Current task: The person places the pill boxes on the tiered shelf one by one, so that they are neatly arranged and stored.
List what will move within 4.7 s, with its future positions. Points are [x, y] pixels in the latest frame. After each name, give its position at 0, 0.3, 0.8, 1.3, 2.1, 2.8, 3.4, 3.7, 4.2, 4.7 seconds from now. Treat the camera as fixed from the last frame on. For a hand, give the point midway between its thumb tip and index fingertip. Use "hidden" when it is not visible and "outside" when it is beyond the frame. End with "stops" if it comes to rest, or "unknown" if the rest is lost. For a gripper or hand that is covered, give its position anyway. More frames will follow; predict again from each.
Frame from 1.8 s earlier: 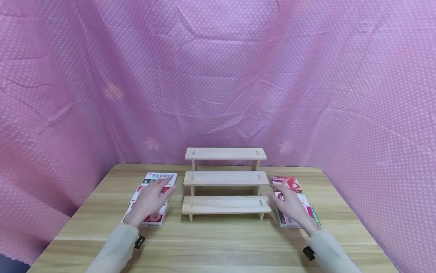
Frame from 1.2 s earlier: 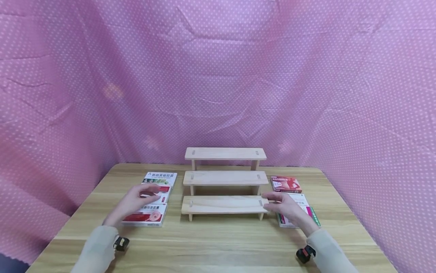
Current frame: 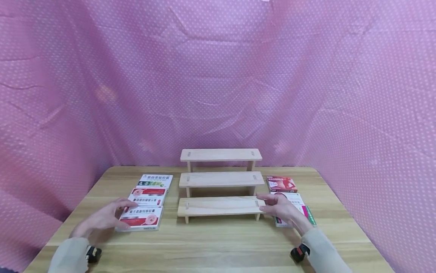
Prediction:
red and white pill box: [139, 218] [141, 218] [144, 212] [147, 197] [170, 162] [192, 159] [206, 154] [213, 153] [224, 153] [232, 151]
left hand: [131, 216] [129, 220] [131, 214] [135, 200] [157, 171] [178, 162] [191, 157] [197, 156] [208, 155] [216, 152]

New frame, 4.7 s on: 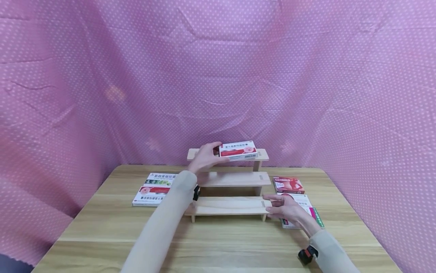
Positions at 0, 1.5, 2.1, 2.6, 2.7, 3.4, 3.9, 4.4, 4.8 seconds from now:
red and white pill box: [238, 150] [247, 152] stops
left hand: [222, 151] [232, 150] [231, 151] [225, 148] [223, 148] [201, 151] [186, 156] [174, 175] [160, 187]

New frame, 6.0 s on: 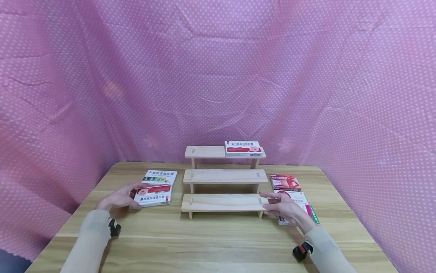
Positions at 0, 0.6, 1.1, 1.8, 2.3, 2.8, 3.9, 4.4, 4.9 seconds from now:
red and white pill box: [153, 195] [153, 192] [156, 175] [171, 157] [183, 152] [197, 148] [208, 149] stops
left hand: [142, 197] [140, 194] [144, 184] [158, 165] [169, 159] [181, 151] [192, 149] [192, 149] [188, 145]

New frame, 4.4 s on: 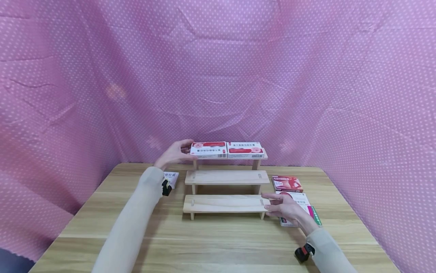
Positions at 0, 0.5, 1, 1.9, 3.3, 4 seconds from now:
left hand: [192, 149] [189, 145] [178, 149] [159, 173] [155, 184] [154, 186]

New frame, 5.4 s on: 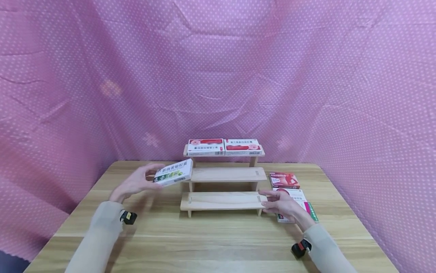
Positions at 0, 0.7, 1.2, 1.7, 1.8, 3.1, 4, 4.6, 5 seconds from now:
white pill box with green plant pictures: [174, 172] [188, 175] [197, 173] [201, 174] [203, 173] [205, 170] stops
left hand: [161, 178] [176, 179] [185, 176] [188, 173] [189, 173] [190, 169] [177, 173] [181, 192] [181, 194]
right hand: [258, 197] [258, 197] [258, 197] [258, 197] [258, 197] [256, 195] [278, 195] [295, 203] [295, 210]

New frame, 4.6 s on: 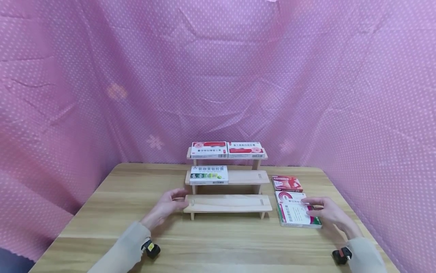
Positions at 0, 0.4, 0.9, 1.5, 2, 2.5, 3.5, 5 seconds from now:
white pill box with green and magenta edge: [299, 215] [297, 218] [296, 217] [298, 206] [287, 195] [276, 184] [253, 176] [247, 174]
right hand: [301, 207] [301, 214] [301, 223] [306, 212] unknown

